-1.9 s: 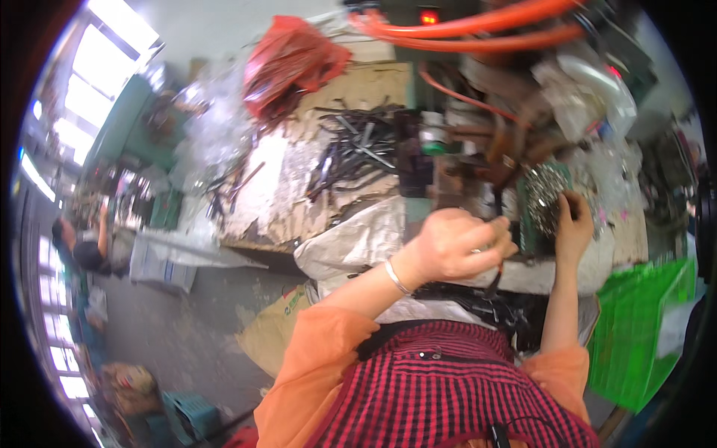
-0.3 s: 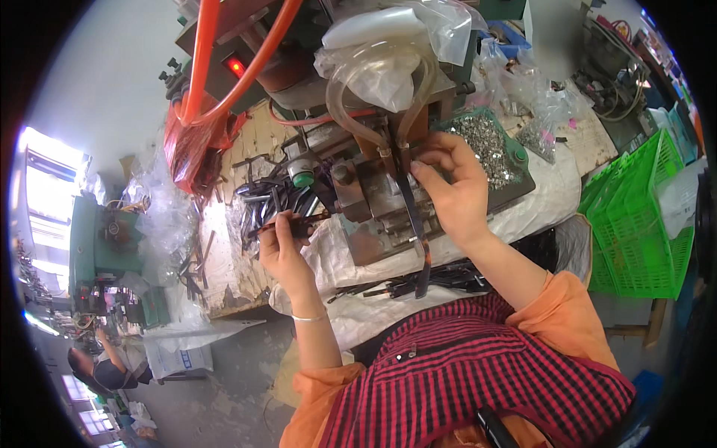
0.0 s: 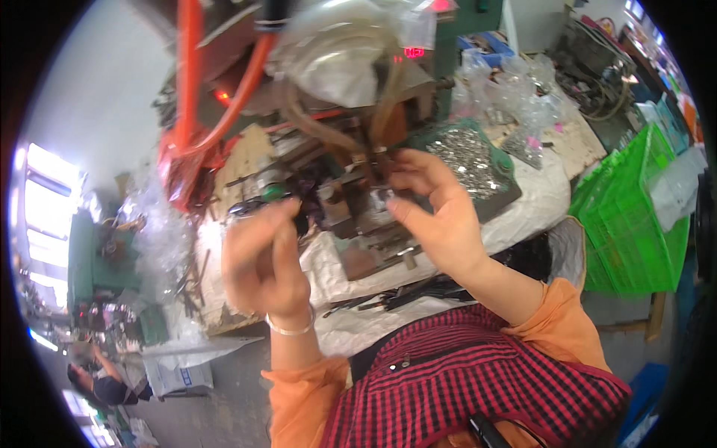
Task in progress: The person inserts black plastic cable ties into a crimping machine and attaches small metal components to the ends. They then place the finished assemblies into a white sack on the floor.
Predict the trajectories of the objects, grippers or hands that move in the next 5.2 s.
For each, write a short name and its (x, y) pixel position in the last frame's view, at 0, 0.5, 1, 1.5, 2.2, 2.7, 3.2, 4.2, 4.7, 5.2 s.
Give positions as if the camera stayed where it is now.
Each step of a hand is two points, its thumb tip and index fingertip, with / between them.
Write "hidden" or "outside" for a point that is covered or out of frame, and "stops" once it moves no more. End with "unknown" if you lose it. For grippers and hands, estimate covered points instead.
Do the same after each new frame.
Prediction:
dark plastic strip: (269, 249) (400, 235) (408, 238) (408, 238) (408, 238) hidden hidden hidden hidden hidden
dark plastic strip: hidden hidden hidden hidden (264, 222) (298, 205) (403, 235) (404, 242) stops
left hand: (282, 219)/(276, 215) (419, 253)/(413, 245) (325, 253)/(316, 247) (285, 224)/(281, 217) (279, 215)/(281, 212) (330, 194)/(312, 195) (426, 247)/(419, 243) (268, 211)/(267, 208) (254, 208)/(258, 206) (256, 236)/(264, 236)
right hand: (391, 202)/(397, 157) (466, 158)/(472, 152) (474, 160)/(476, 152) (481, 140)/(478, 132) (430, 152)/(428, 130) (422, 187)/(428, 139) (480, 178)/(485, 173) (485, 157)/(481, 147) (494, 188)/(491, 177) (397, 182)/(408, 149)

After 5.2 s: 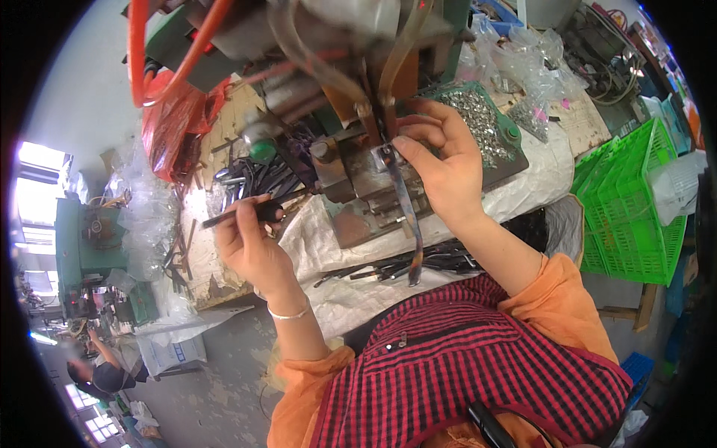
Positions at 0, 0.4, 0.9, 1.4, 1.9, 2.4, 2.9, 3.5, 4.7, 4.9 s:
dark plastic strip: (255, 208) (310, 206) (402, 203) (406, 211) (406, 211) (406, 211) (406, 211) hidden hidden hidden
dark plastic strip: hidden hidden hidden hidden (234, 180) (244, 198) (242, 208) (407, 211) stops
left hand: (239, 204)/(247, 204) (356, 213)/(360, 205) (422, 223)/(419, 216) (329, 222)/(327, 207) (230, 178)/(226, 177) (230, 190)/(240, 181) (220, 204)/(236, 185) (421, 219)/(417, 210) (293, 192)/(286, 191) (276, 192)/(271, 178)
right hand: (397, 143)/(409, 107) (437, 170)/(429, 135) (495, 108)/(496, 108) (491, 115)/(488, 109) (486, 117)/(485, 107) (483, 159)/(479, 146) (395, 140)/(402, 110) (479, 137)/(483, 130) (490, 122)/(487, 111) (517, 149)/(513, 137)

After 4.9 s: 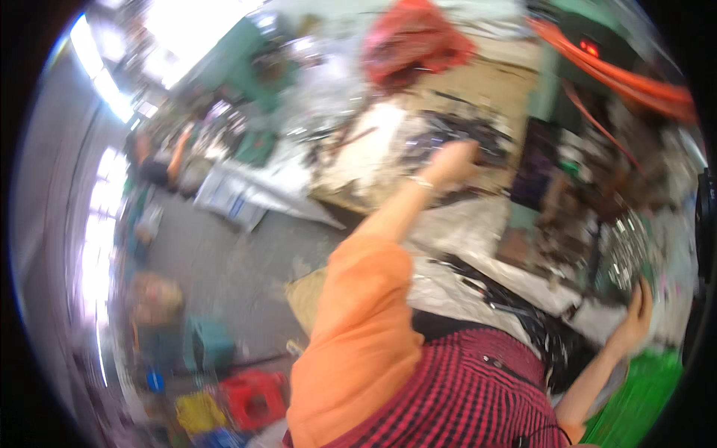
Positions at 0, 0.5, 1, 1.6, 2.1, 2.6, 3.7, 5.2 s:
dark plastic strip: hidden (447, 169) (533, 257) (544, 252) (594, 267) (594, 267) hidden hidden
left hand: (470, 169)/(473, 154) (476, 161)/(485, 173) (579, 270)/(586, 265) (573, 276)/(584, 271) (457, 144)/(452, 141) (457, 155)/(448, 152) (585, 275)/(594, 269) (447, 130)/(449, 121)
right hand: (640, 291)/(643, 281) (606, 220)/(621, 204) (625, 259)/(635, 249) (616, 230)/(620, 218) (641, 246)/(644, 236) (641, 282)/(642, 272) (624, 259)/(631, 255) (636, 283)/(639, 276)

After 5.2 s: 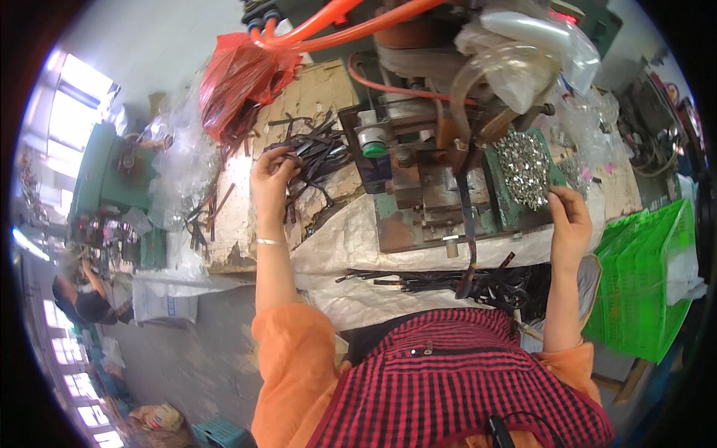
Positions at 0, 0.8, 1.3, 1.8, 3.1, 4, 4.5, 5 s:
dark plastic strip: (287, 157) (364, 204) (466, 223) (473, 229) (473, 229) hidden hidden hidden
dark plastic strip: hidden hidden hidden hidden (343, 144) (469, 230) stops
left hand: (287, 157)/(287, 148) (397, 182)/(395, 174) (471, 225)/(473, 222) (256, 223)/(253, 217) (372, 136)/(364, 128) (438, 255)/(443, 245) (322, 152)/(318, 152) (309, 188)/(308, 181)
right hand: (551, 198)/(551, 190) (470, 191)/(486, 143) (516, 167)/(522, 159) (547, 172)/(545, 169) (467, 164)/(477, 132) (550, 168)/(547, 158) (542, 154)/(538, 145) (538, 212)/(538, 202)

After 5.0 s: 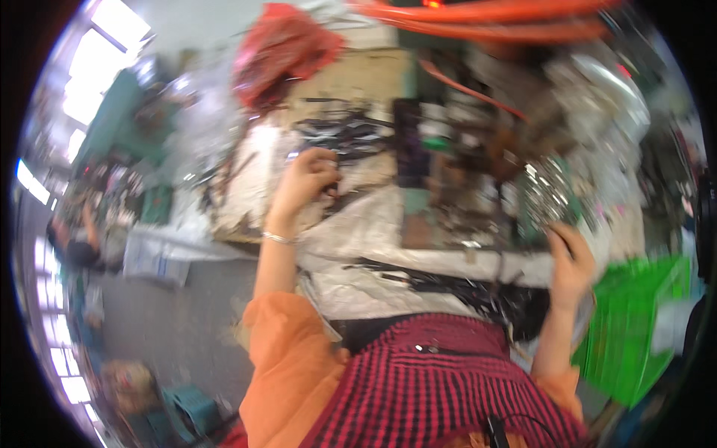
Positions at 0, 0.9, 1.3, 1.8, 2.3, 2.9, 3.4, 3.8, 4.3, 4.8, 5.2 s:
dark plastic strip: (319, 168) (509, 239) (500, 238) (501, 242) (501, 242) (501, 242) hidden hidden hidden hidden hidden
dark plastic strip: hidden hidden hidden hidden hidden (361, 162) (502, 234) (499, 236) (502, 241) stops
dark plastic strip: hidden hidden hidden hidden hidden hidden hidden hidden (309, 187) (263, 181) (297, 157)
left hand: (336, 172)/(336, 165) (480, 243)/(492, 238) (483, 248)/(498, 241) (318, 173)/(320, 170) (321, 176)/(319, 172) (354, 157)/(353, 163) (488, 248)/(497, 237) (505, 255)/(504, 246) (315, 193)/(303, 197) (254, 191)/(254, 187) (308, 162)/(318, 170)
right hand: (554, 236)/(555, 226) (523, 202)/(529, 182) (525, 189)/(534, 179) (549, 180)/(552, 177) (571, 239)/(574, 231) (504, 176)/(521, 150) (546, 212)/(555, 196) (556, 195)/(561, 191) (560, 194)/(559, 191) (558, 191)/(559, 185) (536, 194)/(536, 183)

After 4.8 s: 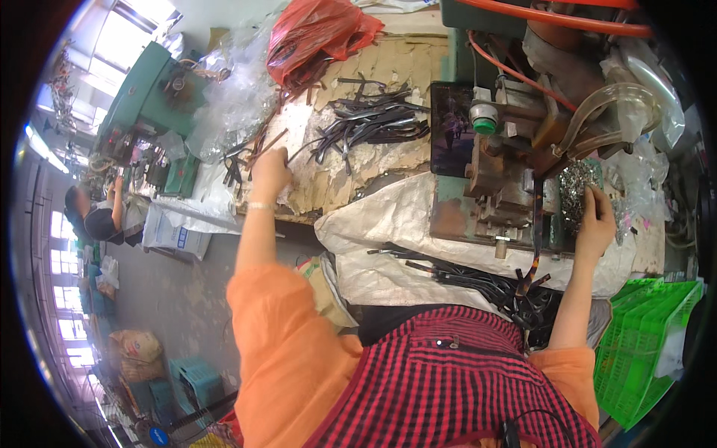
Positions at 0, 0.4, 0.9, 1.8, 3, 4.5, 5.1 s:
dark plastic strip: (294, 157) (332, 134) (428, 114) (538, 234) (538, 234) hidden hidden
dark plastic strip: hidden hidden hidden hidden (401, 102) (522, 226) (537, 246)
left hand: (284, 167)/(284, 163) (343, 140)/(352, 149) (477, 130)/(471, 122) (484, 217)/(487, 210) (393, 110)/(403, 116) (531, 252)/(539, 242) (374, 84)/(375, 83)
right hand: (592, 196)/(592, 190) (572, 195)/(573, 184) (543, 185)/(560, 156) (600, 204)/(601, 198) (583, 186)/(589, 169) (581, 200)/(585, 197) (588, 205)/(590, 197)

